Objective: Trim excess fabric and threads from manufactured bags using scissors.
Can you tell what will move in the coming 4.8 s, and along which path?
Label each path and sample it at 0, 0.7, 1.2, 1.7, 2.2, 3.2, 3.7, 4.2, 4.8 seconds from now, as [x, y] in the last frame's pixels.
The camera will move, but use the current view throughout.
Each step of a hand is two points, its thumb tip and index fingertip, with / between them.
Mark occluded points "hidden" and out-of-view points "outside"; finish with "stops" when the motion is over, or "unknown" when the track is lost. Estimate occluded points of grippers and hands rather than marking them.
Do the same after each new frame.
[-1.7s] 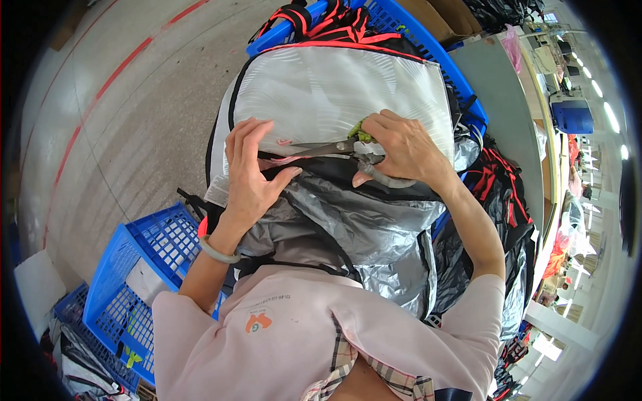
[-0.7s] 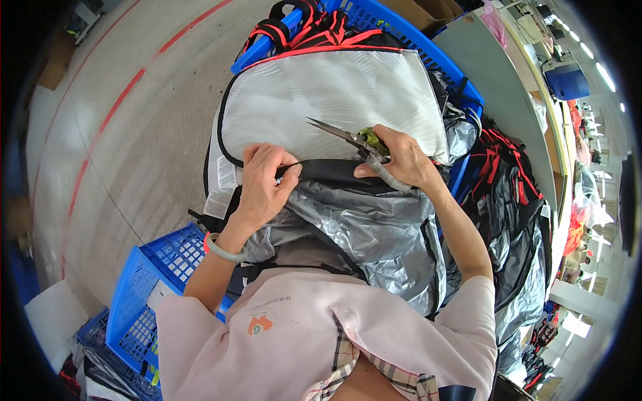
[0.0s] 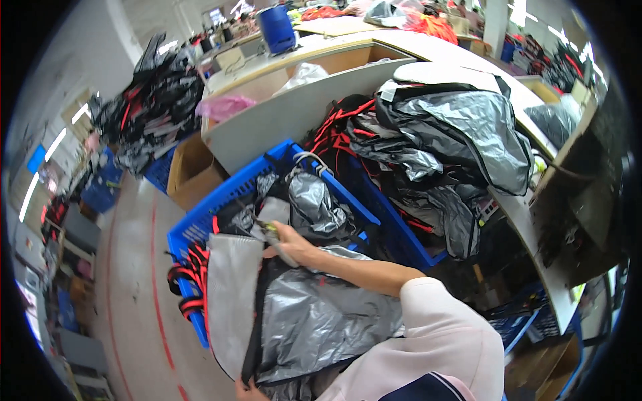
scissors with green-wrapped handle: [271, 236] [560, 51] [364, 74] [267, 147] [404, 245] [388, 178] [346, 201] [238, 220] [378, 144]
silver and black bag with red trim: [286, 311] [483, 78] [479, 82] [471, 81] stops
silver and black bag with red trim: [301, 206] [301, 206] [277, 252] [274, 262] [281, 270] [314, 277] [307, 283] [257, 268] [279, 290]
left hand: [250, 376]/[238, 375] [354, 43]/[353, 25] [281, 280]/[274, 289] [353, 330]/[346, 335] [298, 295]/[302, 299] [332, 264]/[316, 254] [331, 276]/[311, 264] [190, 235]/[203, 229] [235, 267]/[227, 229]
right hand: [263, 253]/[265, 235] [532, 53]/[537, 54] [360, 83]/[358, 79] [263, 160]/[284, 144] [387, 255]/[395, 245] [381, 173]/[382, 178] [344, 204]/[351, 197] [250, 241]/[241, 213] [335, 169]/[359, 151]

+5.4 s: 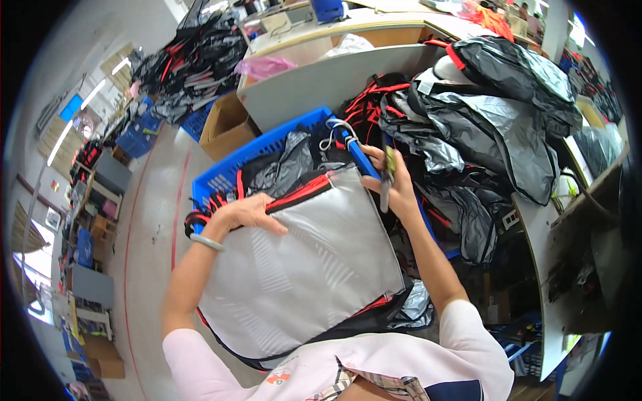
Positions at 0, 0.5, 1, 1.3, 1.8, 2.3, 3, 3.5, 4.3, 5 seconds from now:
scissors with green-wrapped handle: [387, 170] [370, 166] [346, 168] [348, 174] [331, 178] [316, 189] [279, 202] [229, 200] [263, 206] [267, 203]
silver and black bag with red trim: [301, 271] [291, 274] [282, 268] [277, 270] [277, 274] [272, 276] [283, 274] [278, 276] [260, 276] [259, 275]
left hand: [283, 236]/[277, 216] [255, 225]/[256, 226] [257, 229]/[255, 231] [255, 232]/[254, 233] [257, 228]/[256, 233] [258, 228]/[258, 232] [215, 261]/[218, 260] [223, 234]/[224, 237] [214, 243]/[222, 240] [216, 246]/[218, 230]
right hand: [362, 185]/[374, 163] [354, 193]/[363, 173] [366, 190]/[350, 149] [366, 195]/[357, 162] [347, 202]/[340, 163] [334, 211]/[328, 174] [291, 211]/[288, 192] [237, 219]/[238, 199] [283, 227]/[272, 190] [285, 227]/[276, 191]

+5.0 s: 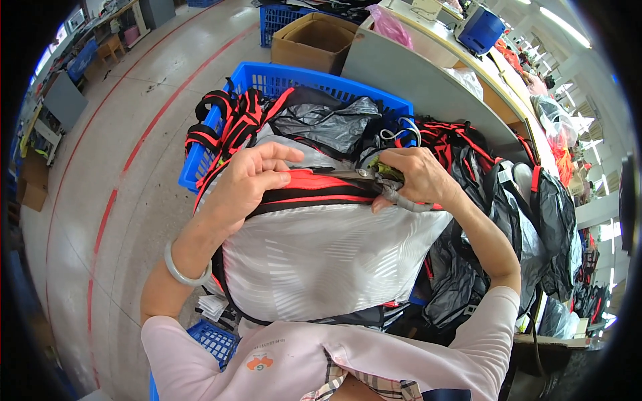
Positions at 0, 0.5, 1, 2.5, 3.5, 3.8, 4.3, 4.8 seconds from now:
scissors with green-wrapped handle: [371, 175] [363, 174] [441, 164] [467, 219] [436, 212] [417, 209] [413, 191] [363, 215]
silver and black bag with red trim: [326, 251] [325, 253] [326, 241] [330, 254] [316, 231] [312, 232] [301, 240] [290, 238]
left hand: [289, 180]/[302, 162] [285, 180]/[300, 156] [294, 177]/[293, 151] [295, 253]/[292, 250] [302, 224]/[296, 219] [302, 223]/[296, 217] [297, 244]/[306, 208] [298, 232]/[280, 226]
right hand: [375, 215]/[386, 171] [368, 213]/[379, 171] [414, 171]/[430, 158] [411, 236]/[439, 223] [443, 245]/[453, 199] [427, 243]/[437, 192] [412, 231]/[426, 186] [378, 253]/[383, 199]

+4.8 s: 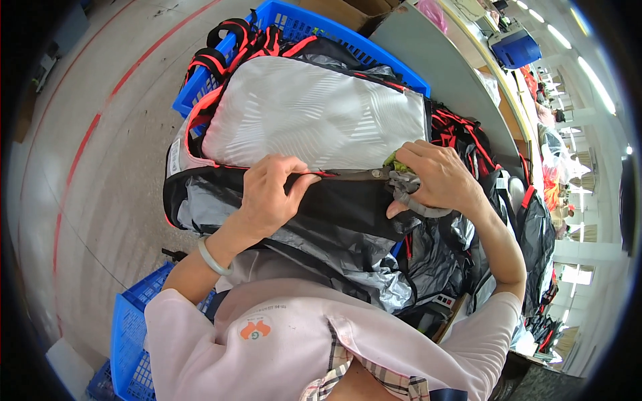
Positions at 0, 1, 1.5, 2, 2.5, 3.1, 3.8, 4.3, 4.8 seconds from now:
scissors with green-wrapped handle: [386, 174] [331, 183] [282, 179] [254, 150] [359, 155] [354, 168] [332, 173] [326, 170] [385, 160]
silver and black bag with red trim: [306, 180] [302, 171] [302, 170] [305, 147] [296, 173] [300, 181] [302, 180] [303, 178] [302, 184]
left hand: [314, 176]/[300, 164] [238, 191]/[234, 175] [267, 188]/[269, 176] [247, 172]/[246, 166] [273, 169]/[245, 173] [277, 172]/[252, 177] [279, 178]/[253, 180] [277, 180]/[248, 146] [277, 199]/[250, 148]
right hand: [393, 216]/[409, 164] [315, 207]/[329, 178] [296, 187]/[307, 166] [267, 168]/[278, 149] [348, 184]/[368, 157] [350, 203]/[364, 166] [333, 206]/[344, 169] [330, 202]/[341, 165] [366, 175]/[388, 161]

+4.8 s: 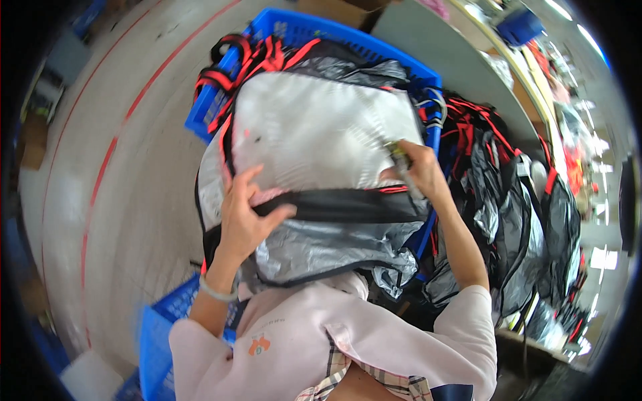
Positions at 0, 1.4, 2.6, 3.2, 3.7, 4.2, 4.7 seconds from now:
scissors with green-wrapped handle: [399, 160] hidden [398, 162] [394, 218] [445, 300] [507, 266] [464, 224]
silver and black bag with red trim: [321, 190] hidden [560, 253] stops
silver and black bag with red trim: [346, 65] [346, 65] [306, 162] [317, 136] [317, 149] [328, 106] [302, 189]
left hand: [290, 212]/[258, 165] [555, 138]/[563, 125] [354, 292]/[356, 288] [335, 23]/[328, 12] [396, 195]/[393, 179] [537, 60]/[512, 59] [416, 151]/[387, 150]

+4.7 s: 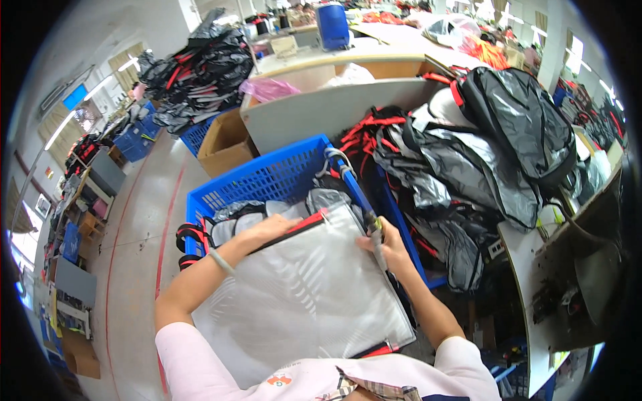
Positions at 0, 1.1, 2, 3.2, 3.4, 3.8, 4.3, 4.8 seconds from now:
scissors with green-wrapped handle: [373, 229] [369, 191] [354, 201] [278, 197] [278, 199] [272, 214] [331, 209] [317, 213]
silver and black bag with red trim: [306, 296] [311, 264] [289, 263] [283, 283] [281, 286] [280, 287] [278, 285] [273, 279]
left hand: [298, 222]/[288, 236] [297, 218]/[295, 222] [295, 224]/[295, 229] [251, 230]/[252, 222] [254, 227]/[256, 227] [269, 231]/[274, 227] [257, 238]/[264, 236] [258, 237]/[263, 227]
right hand: [356, 240]/[369, 230] [378, 213]/[380, 172] [367, 221]/[366, 189] [277, 222]/[280, 204] [277, 223]/[282, 205] [291, 221]/[280, 201] [343, 237]/[335, 196] [333, 239]/[331, 202]

